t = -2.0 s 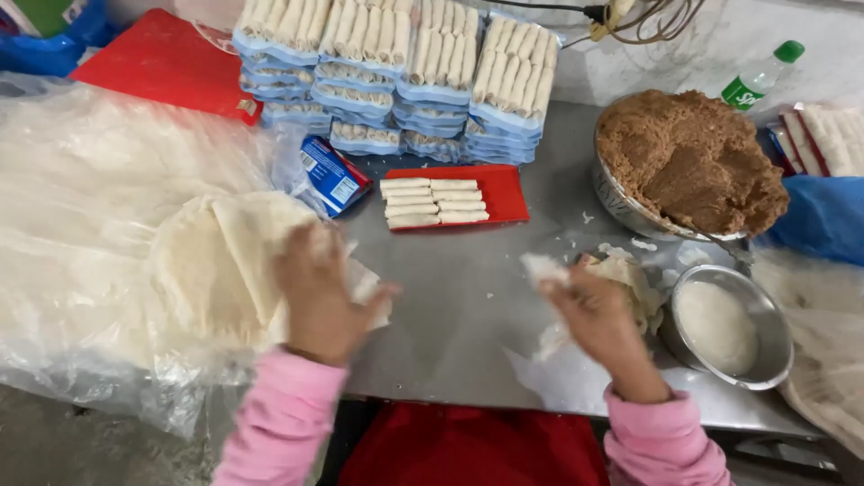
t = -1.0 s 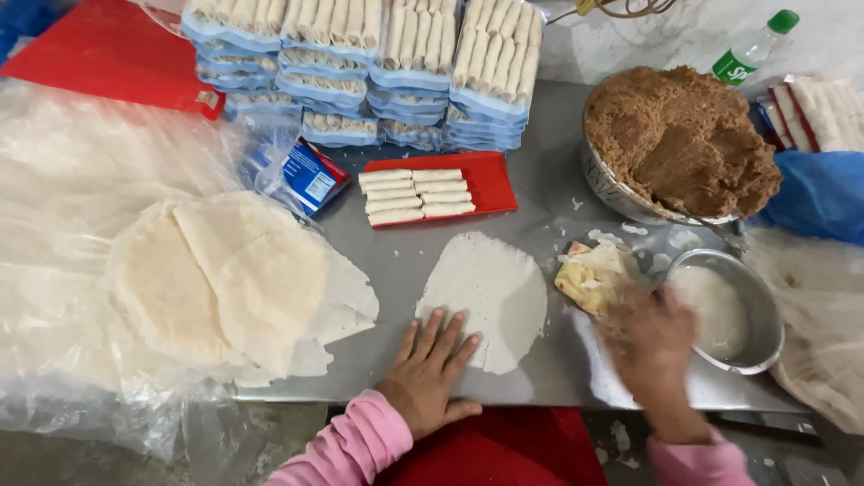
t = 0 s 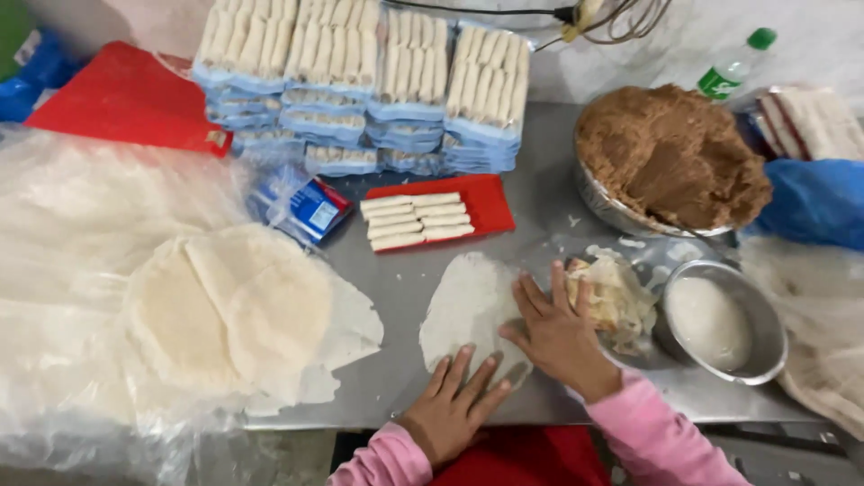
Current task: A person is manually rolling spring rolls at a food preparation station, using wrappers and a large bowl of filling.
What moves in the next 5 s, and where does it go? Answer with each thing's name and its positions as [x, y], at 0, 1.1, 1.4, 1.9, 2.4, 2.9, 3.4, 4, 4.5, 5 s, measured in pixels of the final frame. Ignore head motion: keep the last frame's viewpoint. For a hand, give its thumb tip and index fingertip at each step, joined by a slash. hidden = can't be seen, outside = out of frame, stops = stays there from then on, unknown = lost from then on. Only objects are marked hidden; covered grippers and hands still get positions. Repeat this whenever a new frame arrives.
thin round spring roll wrapper: [473, 313] [473, 313] [473, 313] [473, 313] [489, 320] [501, 293] [491, 298] [496, 332] [475, 345] [483, 344]
metal fork: [710, 243] [599, 292] [537, 317] [516, 315] [620, 285] [742, 251] stops
left hand: [477, 411]/[508, 382] [494, 366]/[460, 305] [489, 368]/[476, 311] [481, 377]/[437, 316] [438, 373]/[451, 348] [459, 283]/[462, 264] [456, 316]/[454, 300] [446, 352]/[452, 345] [446, 386]/[454, 367] [481, 404]/[499, 384]
right hand: [503, 332]/[517, 284] [657, 291]/[631, 281] [588, 325]/[566, 322] [553, 328]/[536, 324] [740, 247]/[742, 240] [546, 267]/[528, 256] [520, 320]/[518, 314] [561, 351]/[555, 356] [499, 394]/[485, 376] [491, 345]/[477, 299]

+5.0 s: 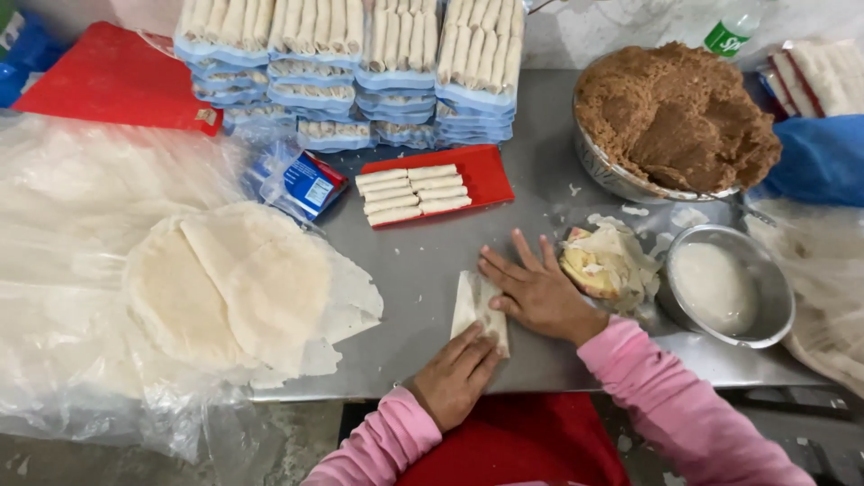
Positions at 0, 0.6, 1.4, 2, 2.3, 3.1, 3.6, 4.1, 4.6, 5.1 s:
thin round spring roll wrapper: [479, 311] [473, 319] [481, 312] [479, 303] [478, 302] [479, 301] [478, 270] [473, 255] [440, 270] [391, 163]
left hand: [480, 373]/[499, 353] [493, 371]/[500, 348] [509, 412]/[474, 308] [470, 339]/[473, 320] [470, 322]/[468, 314] [470, 294]/[462, 282] [465, 265]/[462, 253] [469, 263]/[475, 249] [432, 257]/[437, 257] [432, 216]/[355, 155]
right hand: [490, 315]/[475, 270] [473, 315]/[460, 271] [490, 367]/[489, 353] [482, 347]/[485, 332] [487, 319]/[486, 318] [489, 295]/[499, 295] [489, 261]/[493, 260] [490, 261]/[480, 248] [464, 265]/[450, 250] [408, 163]/[401, 156]

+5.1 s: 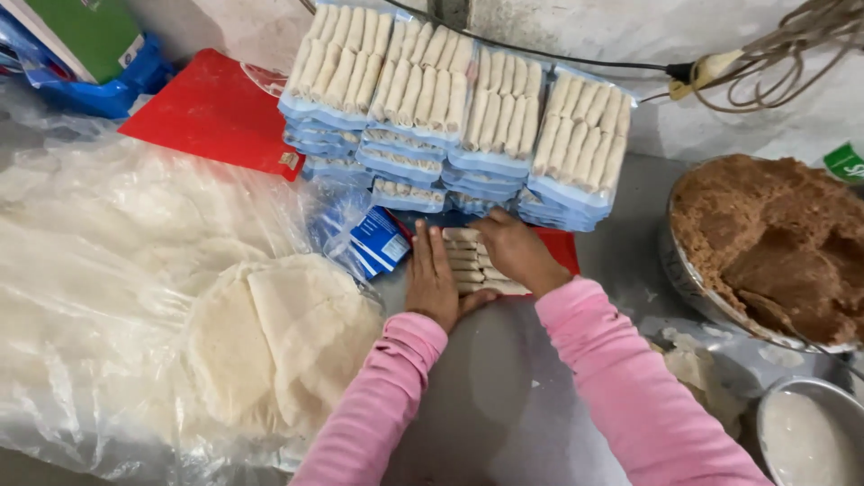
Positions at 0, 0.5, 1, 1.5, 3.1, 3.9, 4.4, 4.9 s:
thin round spring roll wrapper: hidden hidden [436, 405] [561, 439] [534, 410] stops
metal fork: [845, 364] [845, 364] [845, 364] [845, 364] hidden [668, 400] [583, 437] [581, 438]
left hand: [496, 300]/[430, 228] [490, 297]/[452, 234] [445, 422]/[444, 425] [492, 402]/[493, 374] outside [550, 469]/[518, 391] [526, 457]/[512, 397] [520, 472]/[484, 410]
right hand: [479, 237]/[472, 229] [481, 241]/[458, 218] [492, 451]/[488, 390] [610, 396]/[609, 386] [833, 350]/[827, 339] [738, 425]/[695, 403] [636, 448]/[606, 437] [640, 442]/[612, 433]

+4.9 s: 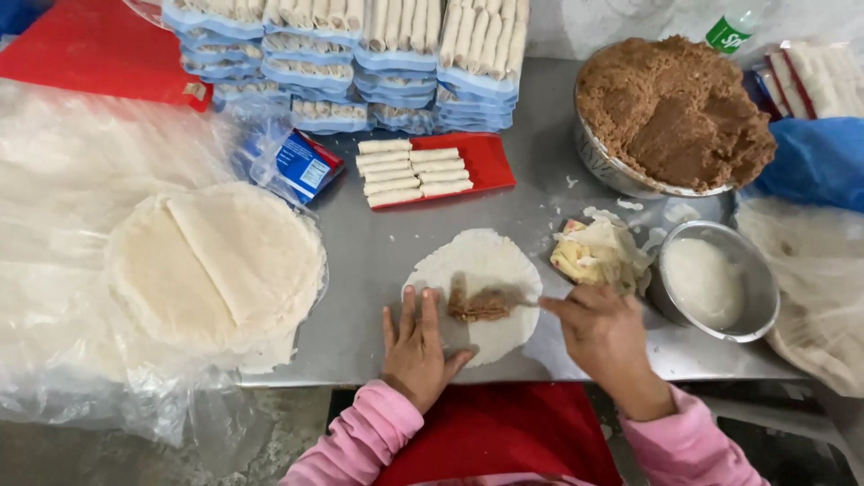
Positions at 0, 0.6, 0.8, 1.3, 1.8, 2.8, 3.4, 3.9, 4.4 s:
thin round spring roll wrapper: [474, 294] [476, 283] [488, 271] [479, 269] [475, 293] [469, 304] [466, 307] [455, 304] [455, 300]
metal fork: [516, 301] [687, 235] [753, 209] stops
left hand: [472, 351]/[427, 296] [458, 310]/[453, 307] [454, 280]/[455, 255] [439, 294]/[443, 279] [429, 320]/[432, 314] [477, 353]/[479, 324] [473, 355]/[485, 331] stops
right hand: [567, 295]/[542, 293] [723, 195]/[702, 173] [528, 254]/[525, 252] [506, 293]/[508, 290] [544, 319]/[536, 325] [668, 295]/[686, 279] [482, 307]/[465, 262] [461, 322]/[433, 290] [467, 318]/[440, 282]

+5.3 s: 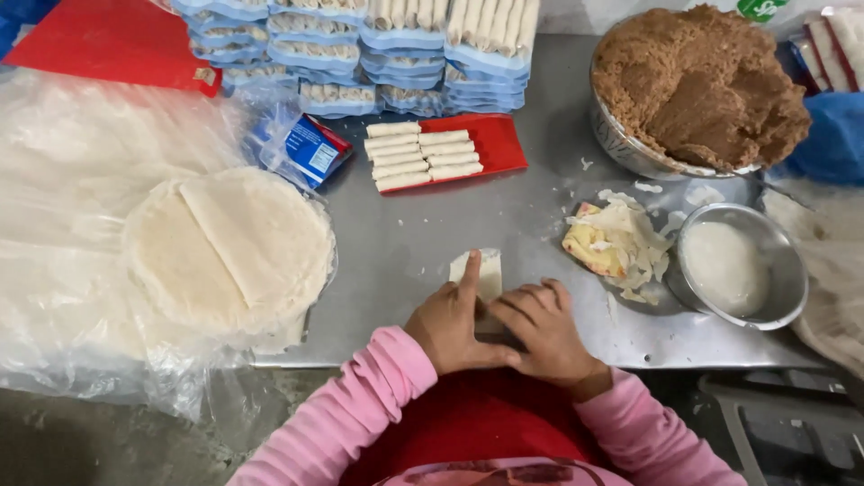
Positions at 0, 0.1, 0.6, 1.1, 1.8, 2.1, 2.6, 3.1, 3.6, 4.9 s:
thin round spring roll wrapper: [481, 281] [480, 281] [476, 280] [477, 276] [485, 279] [482, 267] [483, 255] [483, 242] [455, 154] [429, 135]
left hand: [516, 364]/[470, 254] [505, 358]/[471, 254] [463, 314]/[459, 307] [465, 306]/[466, 291] [476, 299]/[475, 267] [476, 280]/[471, 254] [477, 266]/[480, 251] [469, 241]/[473, 230] [425, 192]/[406, 151] [421, 163]/[380, 123]
right hand: [488, 357]/[489, 303] [476, 346]/[481, 313] [480, 314]/[478, 298] [484, 314]/[482, 299] [490, 274]/[490, 269] [487, 277]/[493, 274] [502, 262]/[492, 255] [497, 244]/[491, 232] [486, 159]/[481, 145] [455, 128]/[449, 105]

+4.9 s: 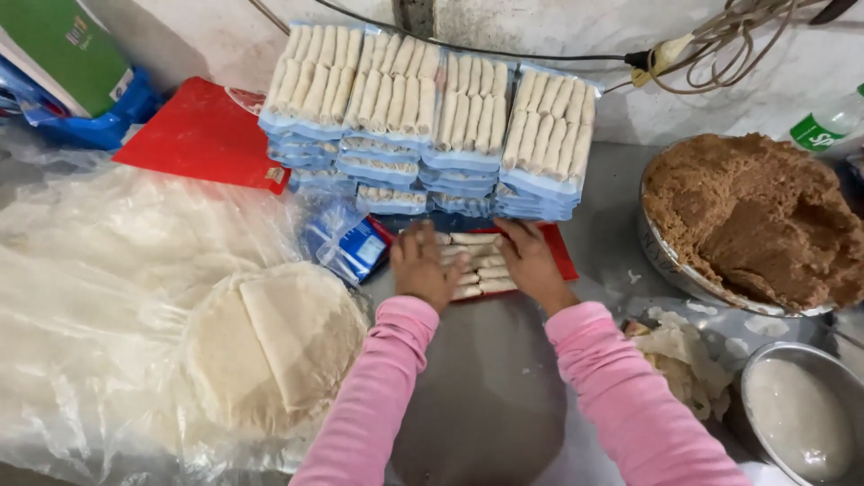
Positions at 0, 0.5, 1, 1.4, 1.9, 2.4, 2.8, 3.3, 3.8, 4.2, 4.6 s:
thin round spring roll wrapper: [474, 239] [481, 237] [487, 236] stops
thin round spring roll wrapper: hidden hidden hidden hidden hidden hidden [295, 331] [341, 351] [512, 464] [525, 426] [532, 402]
left hand: [464, 264]/[428, 223] [473, 271]/[452, 232] [477, 263]/[453, 245] [478, 265]/[443, 223] [483, 294]/[454, 238] [480, 307]/[452, 235] [347, 362]/[348, 357] [366, 370]/[364, 365] [461, 408]/[508, 398] [518, 418]/[514, 368] outside/[573, 424]
right hand: [501, 236]/[496, 213] [481, 248]/[478, 225] [479, 239]/[482, 228] [525, 232]/[521, 217] [488, 260]/[481, 236] [522, 255]/[524, 219] [546, 367]/[539, 341] [550, 428]/[539, 398] [558, 420]/[552, 419] [579, 407]/[590, 372] [714, 405]/[736, 370]

